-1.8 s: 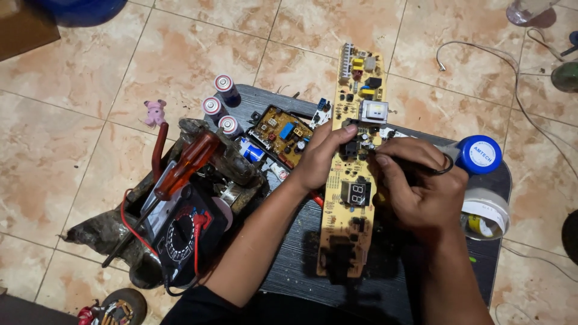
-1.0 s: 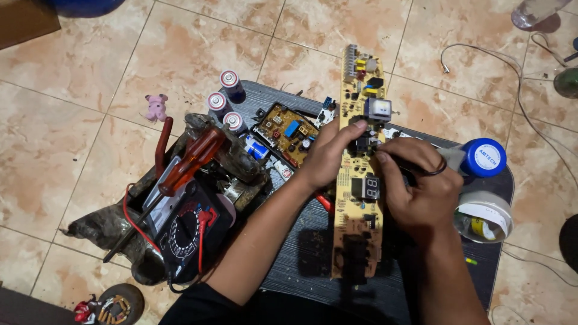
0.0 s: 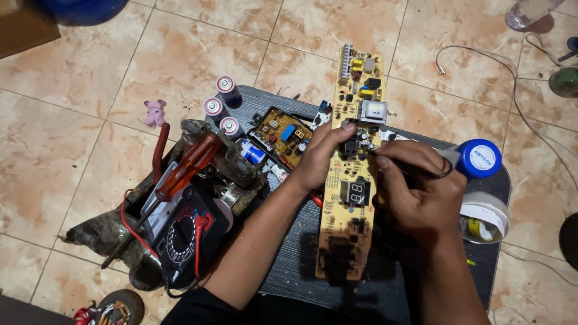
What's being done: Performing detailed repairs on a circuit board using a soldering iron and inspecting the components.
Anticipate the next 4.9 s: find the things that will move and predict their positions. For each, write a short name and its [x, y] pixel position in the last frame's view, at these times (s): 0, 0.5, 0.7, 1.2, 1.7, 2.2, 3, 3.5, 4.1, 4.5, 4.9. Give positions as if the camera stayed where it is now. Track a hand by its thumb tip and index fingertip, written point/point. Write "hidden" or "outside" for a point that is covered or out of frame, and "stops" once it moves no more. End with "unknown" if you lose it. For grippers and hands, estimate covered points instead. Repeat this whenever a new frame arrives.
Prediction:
black tweezers: [411, 164] [403, 169] [400, 168] [399, 160] [401, 162] [416, 154] [411, 159] [416, 153] stops
left hand: [341, 128]/[356, 134] [338, 125]/[353, 128] [334, 123]/[350, 124] [340, 118]/[349, 115] [338, 119]/[349, 115] [338, 129]/[356, 126] [348, 129]/[362, 136] [347, 129]/[359, 136] [342, 128]/[353, 138] [341, 126]/[354, 137] [340, 128]/[355, 130]
right hand: [382, 154]/[381, 153] [377, 153]/[377, 152] [375, 151]/[374, 150] [374, 147]/[373, 147] [373, 150]/[373, 148] [393, 147]/[389, 149] [382, 154]/[381, 154] [389, 147]/[385, 150] [391, 145]/[388, 145] stops

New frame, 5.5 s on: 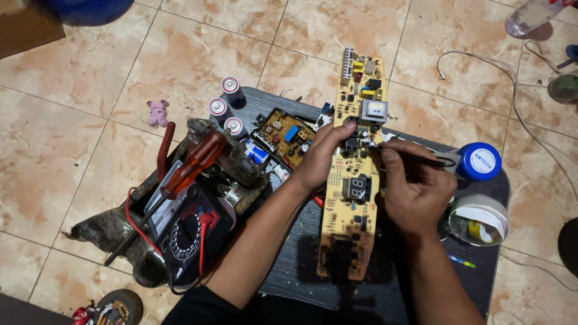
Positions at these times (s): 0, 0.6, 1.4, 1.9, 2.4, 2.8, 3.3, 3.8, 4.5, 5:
long yellow circuit board with green back: [355, 162] [351, 165] [355, 162] [358, 163] [357, 162] [357, 162] [356, 167] [353, 167] [351, 184] [344, 187]
black tweezers: [415, 156] [409, 160] [400, 167] [403, 168] [401, 168] [398, 168] [411, 158] [420, 163] [427, 157] [407, 162]
left hand: [342, 129]/[356, 128] [343, 121]/[356, 123] [344, 127]/[354, 119] [334, 119]/[345, 118] [339, 118]/[347, 119] [342, 128]/[350, 120] [347, 131]/[362, 128] [346, 125]/[359, 125] [358, 137]/[375, 137] [350, 131]/[362, 125]
right hand: [388, 145]/[388, 146] [380, 147]/[381, 148] [371, 155]/[373, 150] [379, 157]/[375, 147] [380, 156]/[373, 148] [375, 158]/[369, 148] [390, 153]/[381, 152] [396, 155]/[387, 154] [406, 157]/[403, 159] [387, 159]/[388, 167]

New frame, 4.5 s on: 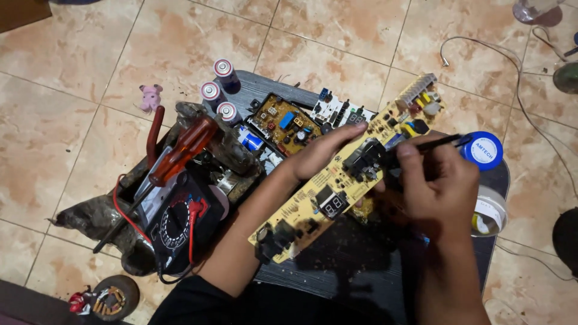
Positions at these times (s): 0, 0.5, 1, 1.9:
long yellow circuit board with green back: [349, 173] [341, 176] [427, 173] [320, 216]
black tweezers: [428, 145] [407, 151] [400, 174] [389, 209]
left hand: [357, 124]/[375, 125] [348, 117]/[362, 112] [438, 215]/[419, 131] [302, 183]/[343, 186]
right hand: [407, 145]/[404, 148] [387, 148]/[387, 155] [437, 165]/[416, 154] [385, 220]/[396, 215]

